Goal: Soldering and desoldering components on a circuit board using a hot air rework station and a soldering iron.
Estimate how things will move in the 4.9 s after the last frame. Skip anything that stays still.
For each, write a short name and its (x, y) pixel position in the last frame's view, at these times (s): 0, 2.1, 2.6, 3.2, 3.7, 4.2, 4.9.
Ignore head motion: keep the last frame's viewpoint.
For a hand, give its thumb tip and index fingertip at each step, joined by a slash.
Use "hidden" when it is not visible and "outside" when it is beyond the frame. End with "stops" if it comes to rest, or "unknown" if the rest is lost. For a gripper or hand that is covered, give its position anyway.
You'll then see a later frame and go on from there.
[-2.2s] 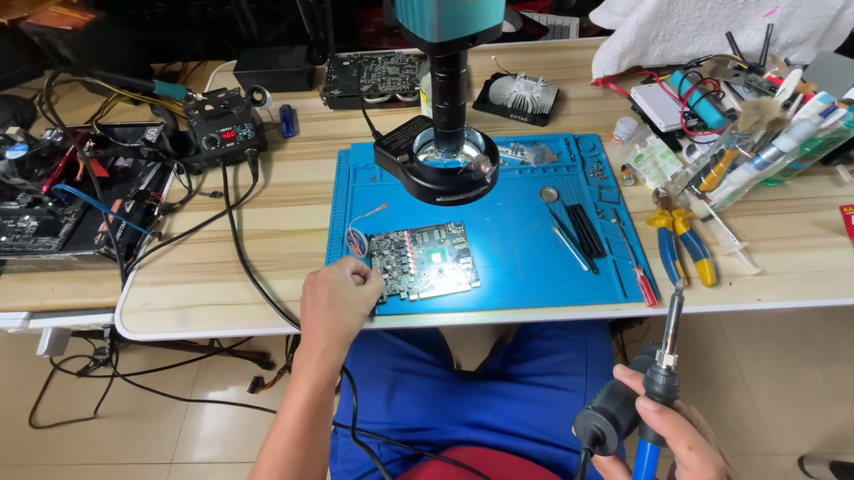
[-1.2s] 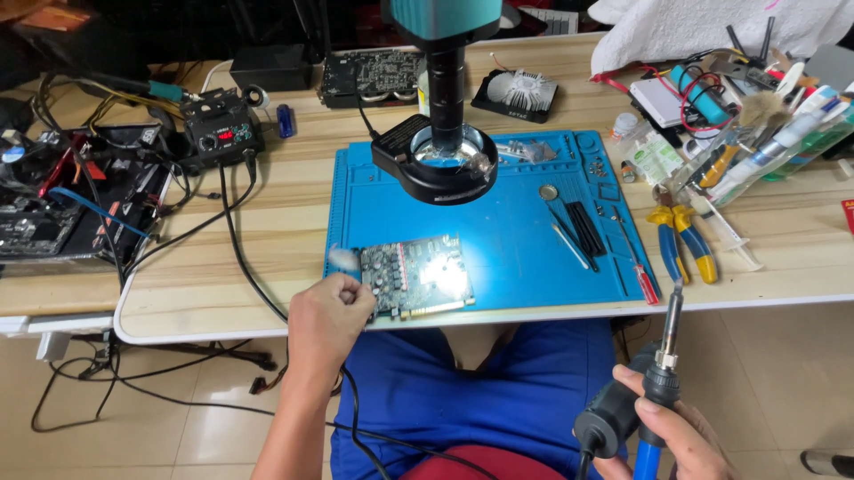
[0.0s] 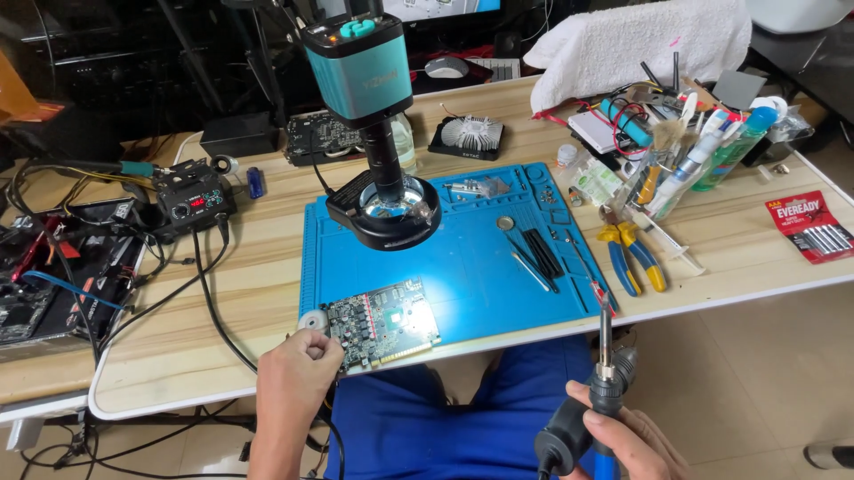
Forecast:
black hot air gun: (574, 427) (297, 449) (293, 442) (201, 443) (272, 355) (325, 325) (331, 317)
blue-handled soldering iron: (606, 405) outside outside (439, 468) (490, 314) stops
left hand: (333, 344)/(335, 364) outside/(275, 454) (250, 476)/(265, 457) (230, 456)/(210, 411) (330, 347)/(305, 316) (377, 320)/(352, 301) (380, 320)/(358, 291)
right hand: (570, 468)/(575, 403) outside unknown

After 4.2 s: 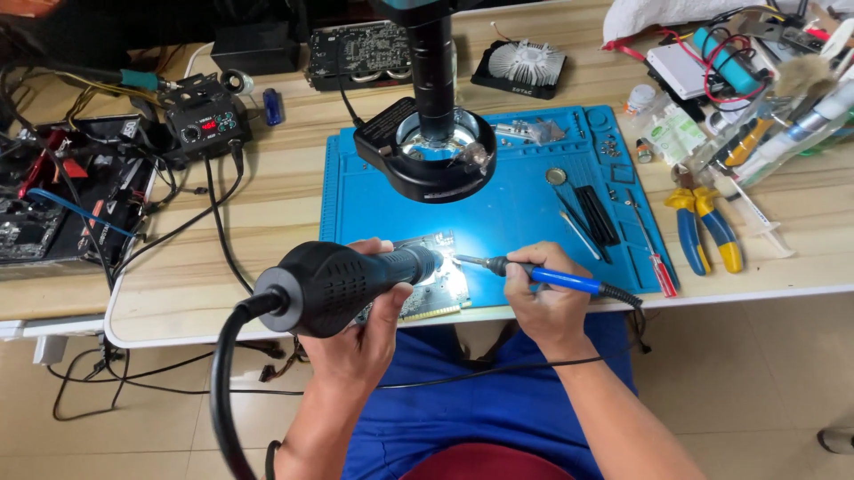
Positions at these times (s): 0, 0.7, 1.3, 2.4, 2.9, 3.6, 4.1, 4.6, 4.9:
black hot air gun: (347, 283) (355, 273) (349, 271) (345, 271) (346, 272) (345, 273) (346, 268) (365, 257) (363, 258)
left hand: (409, 282)/(380, 257) (412, 281)/(387, 243) (407, 280)/(385, 244) (403, 282)/(379, 241) (405, 280)/(385, 245) (406, 280)/(384, 245) (408, 279)/(387, 241) stops

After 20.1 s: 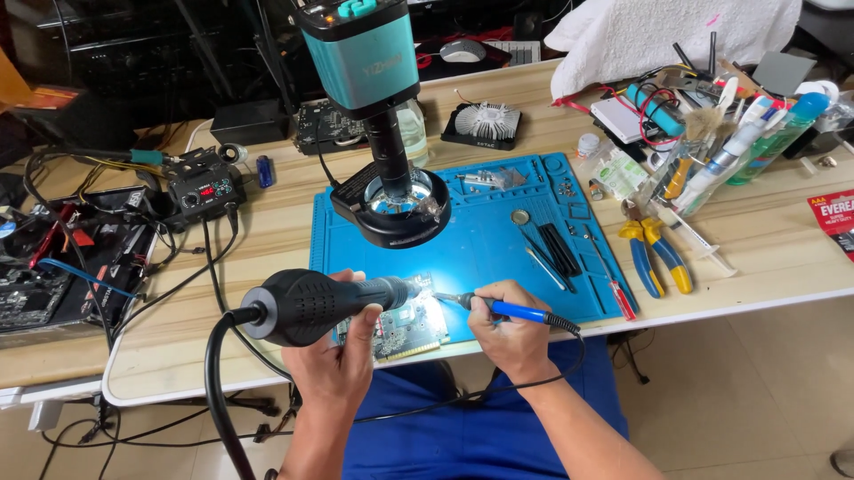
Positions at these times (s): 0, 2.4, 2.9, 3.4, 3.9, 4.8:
black hot air gun: (322, 303) (114, 447) (328, 331) (341, 320) (329, 326) (337, 317)
blue-handled soldering iron: (500, 308) (731, 405) (601, 403) (552, 299) (531, 299) (536, 302)
left hand: (374, 311)/(356, 282) (170, 420)/(142, 394) (369, 332)/(356, 315) (382, 320)/(371, 303) (372, 322)/(361, 299) (379, 317)/(370, 300)
right hand: (479, 298)/(478, 296) (705, 403)/(696, 419) (572, 395)/(591, 382) (531, 299)/(538, 280) (509, 297)/(517, 276) (513, 298)/(521, 277)

